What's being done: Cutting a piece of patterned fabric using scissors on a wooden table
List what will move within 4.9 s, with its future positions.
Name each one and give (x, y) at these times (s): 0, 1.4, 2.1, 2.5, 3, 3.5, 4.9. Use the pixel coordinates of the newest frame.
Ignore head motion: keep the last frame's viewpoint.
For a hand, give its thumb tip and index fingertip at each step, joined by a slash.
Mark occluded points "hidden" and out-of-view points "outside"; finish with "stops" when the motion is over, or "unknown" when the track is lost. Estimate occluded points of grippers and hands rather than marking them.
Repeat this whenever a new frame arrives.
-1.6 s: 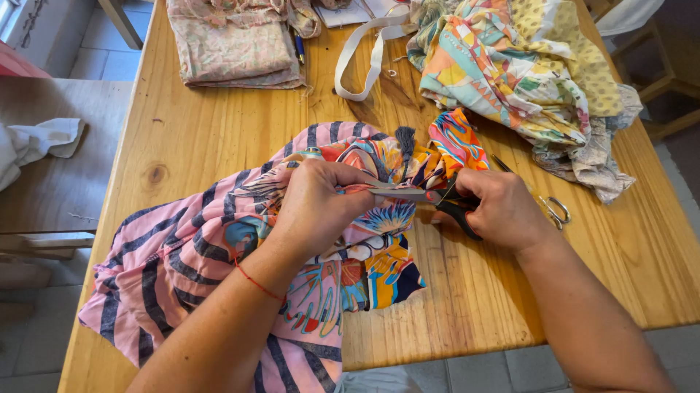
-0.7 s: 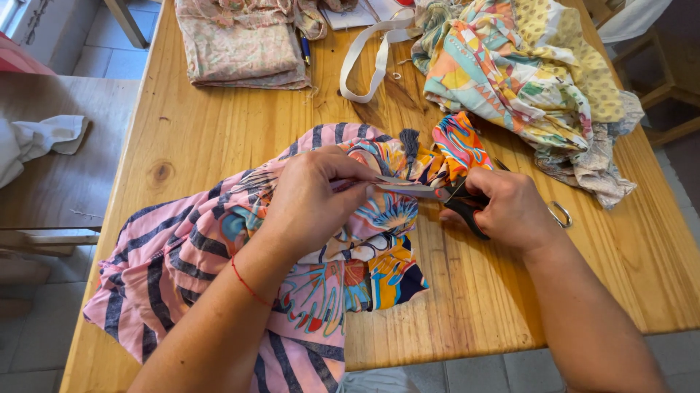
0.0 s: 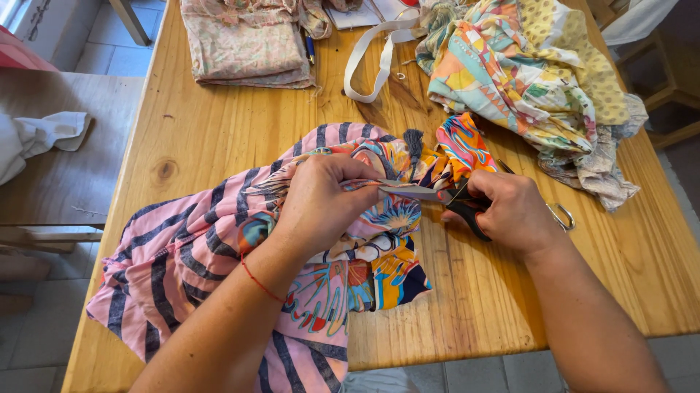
left hand: (382, 191)/(385, 183) (380, 200)/(389, 192) (307, 214)/(313, 205) (334, 190)/(332, 190) (338, 194)/(334, 190) (359, 162)/(350, 156) (346, 183)/(363, 176)

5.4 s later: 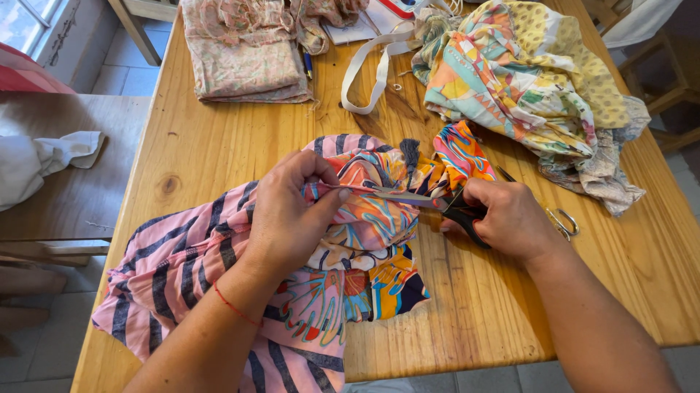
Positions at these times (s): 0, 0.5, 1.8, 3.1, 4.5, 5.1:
black-handled scissors: (441, 204) (439, 206) (443, 201) (432, 209) (425, 212) (420, 216)
left hand: (341, 193)/(335, 185) (342, 194)/(357, 184) (340, 196)/(343, 184) (360, 210)/(366, 204) (360, 212)/(367, 206) (366, 223)/(374, 214)
right hand: (441, 227)/(474, 212) (441, 227)/(472, 212) (443, 223)/(475, 209) (438, 231)/(465, 213) (434, 236)/(460, 217) (428, 240)/(456, 218)

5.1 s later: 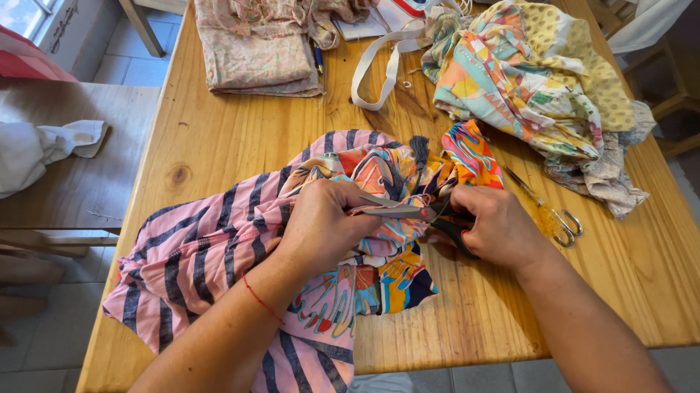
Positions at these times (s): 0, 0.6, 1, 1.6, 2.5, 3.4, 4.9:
black-handled scissors: (428, 213) (431, 213) (430, 214) (429, 215) (439, 207) (449, 200) (443, 206)
left hand: (378, 218)/(386, 209) (374, 213)/(379, 203) (374, 212)/(379, 203) (374, 212)/(380, 205) (360, 201)/(368, 194) (336, 182)/(336, 176) (370, 196)/(376, 188)
right hand: (435, 237)/(464, 216) (430, 243)/(460, 218) (432, 241)/(465, 218) (434, 244)/(461, 218) (453, 228)/(477, 213) (450, 224)/(483, 209) (445, 227)/(478, 210)

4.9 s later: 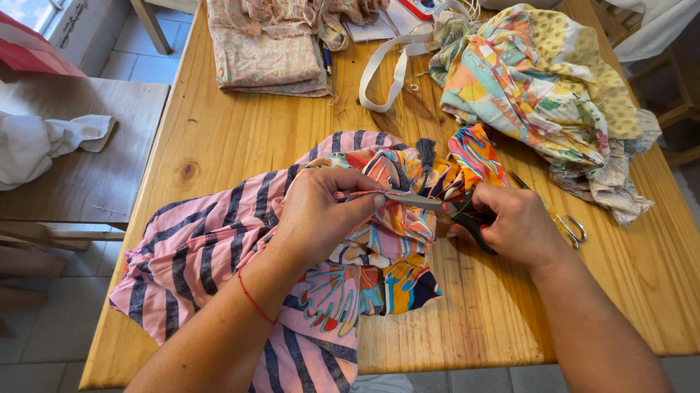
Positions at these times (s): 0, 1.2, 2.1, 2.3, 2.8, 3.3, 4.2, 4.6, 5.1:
black-handled scissors: (448, 209) (435, 213) (434, 214) (438, 214) (453, 202) (450, 203) (439, 210) (441, 210) (434, 214)
left hand: (378, 196)/(384, 188) (383, 212)/(389, 204) (386, 214)/(393, 204) (380, 213)/(389, 205) (346, 190)/(358, 183) (373, 194)/(367, 186) (380, 202)/(379, 195) (380, 203)/(382, 198) (387, 211)/(388, 203)
right hand: (450, 229)/(483, 214) (434, 242)/(465, 217) (439, 237)/(468, 217) (447, 232)/(474, 215) (455, 224)/(484, 210) (451, 229)/(484, 212) (438, 239)/(468, 213) (449, 234)/(479, 217) (440, 241)/(469, 219)

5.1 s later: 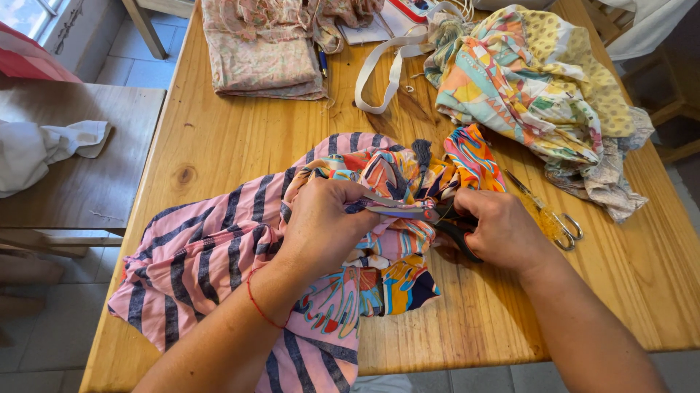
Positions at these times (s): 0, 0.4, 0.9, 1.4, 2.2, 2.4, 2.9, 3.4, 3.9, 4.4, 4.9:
black-handled scissors: (431, 215) (438, 212) (433, 216) (447, 204) (451, 204) (453, 201) (452, 203) (447, 207) (439, 210) (435, 211) (430, 215)
pink striped and multicolored patterned fabric: (295, 255) (295, 255) (295, 255) (299, 261) (313, 259) (315, 250) (313, 250) (310, 248) (305, 249) stops
left hand: (383, 213)/(385, 205) (377, 207)/(379, 201) (376, 214)/(382, 209) (334, 217)/(338, 211) (336, 165)/(340, 163) (361, 176)/(360, 171) (363, 185)/(368, 177) (343, 183)/(359, 178) (348, 196)/(351, 188) (378, 205)/(371, 198) (377, 205)/(375, 196)
right hand: (437, 242)/(466, 219) (444, 235)/(474, 218) (442, 239)/(471, 220) (451, 225)/(480, 212) (451, 230)/(484, 215) (452, 229)/(485, 212) (453, 228)/(486, 213) (451, 234)/(480, 217) (458, 230)/(476, 217) (452, 231)/(473, 218) (441, 239)/(467, 219)

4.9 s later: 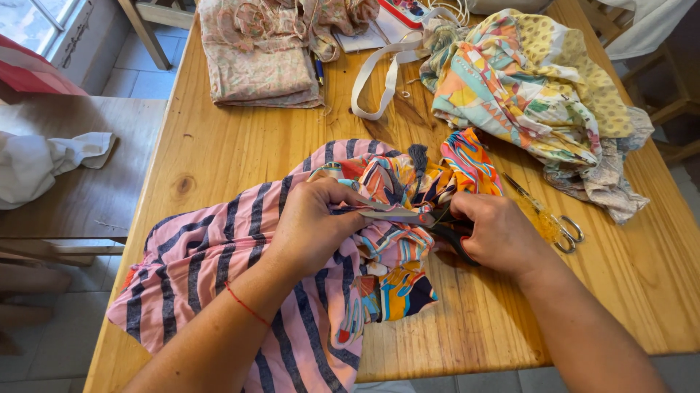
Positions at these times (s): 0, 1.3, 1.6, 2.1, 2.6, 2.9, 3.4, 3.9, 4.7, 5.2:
left hand: (370, 212)/(369, 203) (363, 208)/(366, 205) (367, 216)/(367, 213) (363, 205)/(366, 197) (369, 219)/(374, 208) (363, 213)/(373, 203) (369, 218)/(377, 213) (330, 194)/(341, 204) (349, 199)/(347, 196) (362, 206)/(365, 194)
right hand: (438, 244)/(464, 223) (442, 239)/(468, 224) (433, 244)/(455, 226) (442, 240)/(467, 225) (437, 243)/(459, 225) (441, 240)/(466, 224) (440, 239)/(459, 224) (451, 230)/(471, 221) (451, 228)/(471, 220) (447, 233)/(469, 220)

